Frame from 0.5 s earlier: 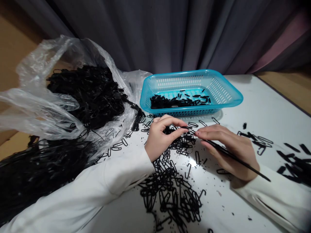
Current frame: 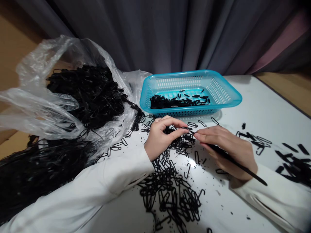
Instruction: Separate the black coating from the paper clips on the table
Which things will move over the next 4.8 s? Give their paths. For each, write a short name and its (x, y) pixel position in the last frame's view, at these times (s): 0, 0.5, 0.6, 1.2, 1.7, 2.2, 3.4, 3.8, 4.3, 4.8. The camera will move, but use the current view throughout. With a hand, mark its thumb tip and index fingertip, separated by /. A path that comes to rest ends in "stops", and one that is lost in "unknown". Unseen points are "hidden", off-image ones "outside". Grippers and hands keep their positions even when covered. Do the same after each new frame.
black tweezers: (228, 157) (230, 159) (232, 159) (218, 164) (216, 161) (218, 162) (215, 160) (217, 156) (215, 159) (210, 162)
black coated paper clip: (188, 129) (190, 130) (190, 130) (192, 138) (191, 140) (191, 140) (193, 142) (193, 139) (192, 140) (191, 142)
left hand: (188, 130)/(187, 129) (190, 131)/(187, 129) (190, 131)/(187, 129) (195, 139)/(189, 138) (196, 142)/(187, 144) (196, 143)/(187, 145) (197, 146)/(191, 143) (195, 142)/(190, 140) (194, 144)/(187, 144) (195, 143)/(186, 146)
right hand: (203, 144)/(195, 141) (207, 142)/(197, 139) (207, 140)/(202, 135) (199, 142)/(193, 139) (199, 143)/(194, 147) (199, 143)/(194, 146) (198, 144)/(196, 149) (197, 140)/(197, 140) (199, 142)/(195, 145) (198, 144)/(195, 149)

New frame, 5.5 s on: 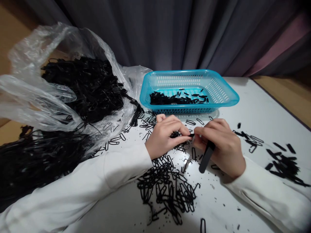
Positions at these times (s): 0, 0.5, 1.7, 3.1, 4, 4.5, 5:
black tweezers: (210, 148) (214, 146) (215, 149) (193, 133) (219, 137) (223, 145) (220, 145)
left hand: (193, 138)/(185, 138) (193, 134)/(187, 131) (188, 128)/(187, 133) (177, 121)/(182, 120) (182, 121)/(182, 125) (183, 120)/(182, 127) (184, 122)/(182, 128)
right hand: (197, 135)/(194, 139) (198, 134)/(194, 131) (198, 134)/(196, 135) (188, 128)/(186, 130) (219, 129)/(196, 124) (219, 137)/(197, 134) (212, 134)/(195, 133)

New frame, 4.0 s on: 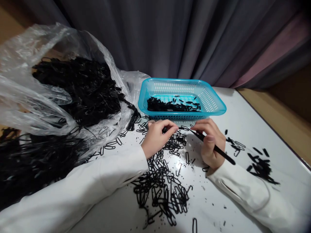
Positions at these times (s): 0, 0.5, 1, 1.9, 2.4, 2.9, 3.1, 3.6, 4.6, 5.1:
black tweezers: (210, 144) (213, 151) (211, 151) (210, 163) (213, 171) (209, 170) (205, 167) (196, 154) (199, 151) (197, 152)
black coated paper clip: (180, 128) (181, 129) (182, 129) (182, 131) (182, 130) (182, 132) (181, 132) (174, 122) (178, 124) (179, 125)
left hand: (178, 127)/(177, 131) (178, 127)/(177, 133) (180, 128)/(178, 134) (180, 130)/(176, 135) (180, 129)/(178, 133) (181, 130)/(177, 137) (180, 129)/(177, 137) (172, 122)/(172, 126) (176, 125)/(176, 124) (177, 125)/(177, 125)
right hand: (210, 137)/(191, 131) (210, 143)/(191, 140) (204, 141)/(190, 140) (197, 149)/(186, 145) (201, 159)/(188, 153) (192, 153)/(184, 149) (186, 150)/(183, 147) (181, 141)/(179, 134) (184, 140)/(183, 137) (186, 143)/(181, 139)

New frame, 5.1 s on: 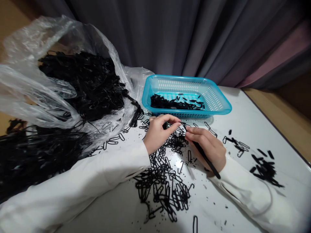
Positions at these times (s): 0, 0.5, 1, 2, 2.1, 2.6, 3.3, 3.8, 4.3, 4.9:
black tweezers: (201, 150) (205, 150) (204, 151) (214, 142) (213, 139) (209, 128) (205, 128) (205, 128) (213, 141) (212, 142)
right hand: (189, 141)/(185, 137) (191, 138)/(188, 134) (190, 139)/(187, 136) (195, 133)/(193, 131) (195, 132)/(194, 130) (199, 123)/(197, 126) (198, 123)/(195, 125) (200, 122)/(195, 124) (193, 134)/(194, 132) (192, 135)/(191, 133)

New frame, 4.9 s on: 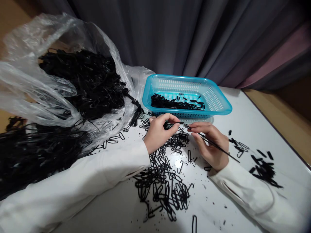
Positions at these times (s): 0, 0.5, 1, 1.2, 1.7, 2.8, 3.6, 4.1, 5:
black tweezers: (212, 142) (210, 148) (206, 153) (204, 154) (205, 147) (199, 151) (198, 146) (205, 142) (189, 145)
black coated paper clip: (181, 123) (182, 123) (183, 123) (183, 124) (182, 124) (186, 132) (188, 132) (187, 130) hidden
left hand: (178, 124)/(179, 123) (179, 124)/(180, 124) (181, 124)/(181, 124) (180, 124)/(181, 124) (179, 125)/(180, 124) (184, 133)/(184, 133) (186, 135)/(186, 135) (184, 131)/(184, 131) (166, 106)/(171, 99)
right hand: (192, 135)/(192, 133) (191, 137)/(189, 137) (192, 141)/(185, 138) (192, 142)/(185, 137) (194, 136)/(188, 134) (190, 136)/(186, 135) (189, 136)/(189, 140) (201, 134)/(200, 137) (187, 139)/(184, 137)

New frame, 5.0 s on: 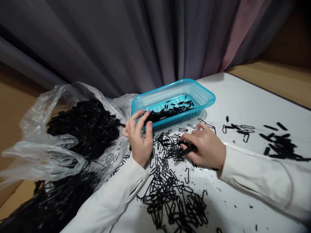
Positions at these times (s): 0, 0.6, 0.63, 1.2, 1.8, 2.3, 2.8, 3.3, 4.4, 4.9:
black tweezers: (189, 150) (186, 149) (186, 149) (207, 146) (213, 156) (211, 157) (218, 169) (217, 166) (237, 133) (210, 133)
left hand: (150, 122)/(153, 114) (178, 144)/(179, 142) (178, 144)/(179, 142) (177, 141)/(176, 140) (175, 138)/(175, 142) (175, 139)/(176, 143) (173, 136)/(172, 141) (174, 138)/(174, 143) (180, 146)/(180, 145) (173, 137)/(173, 139)
right hand: (184, 145)/(182, 143) (187, 146)/(185, 144) (186, 147)/(185, 144) (196, 139)/(187, 136) (201, 153)/(187, 149) (194, 152)/(185, 149) (194, 155)/(185, 152) (194, 156)/(184, 152) (230, 136)/(229, 129) (201, 129)/(191, 132)

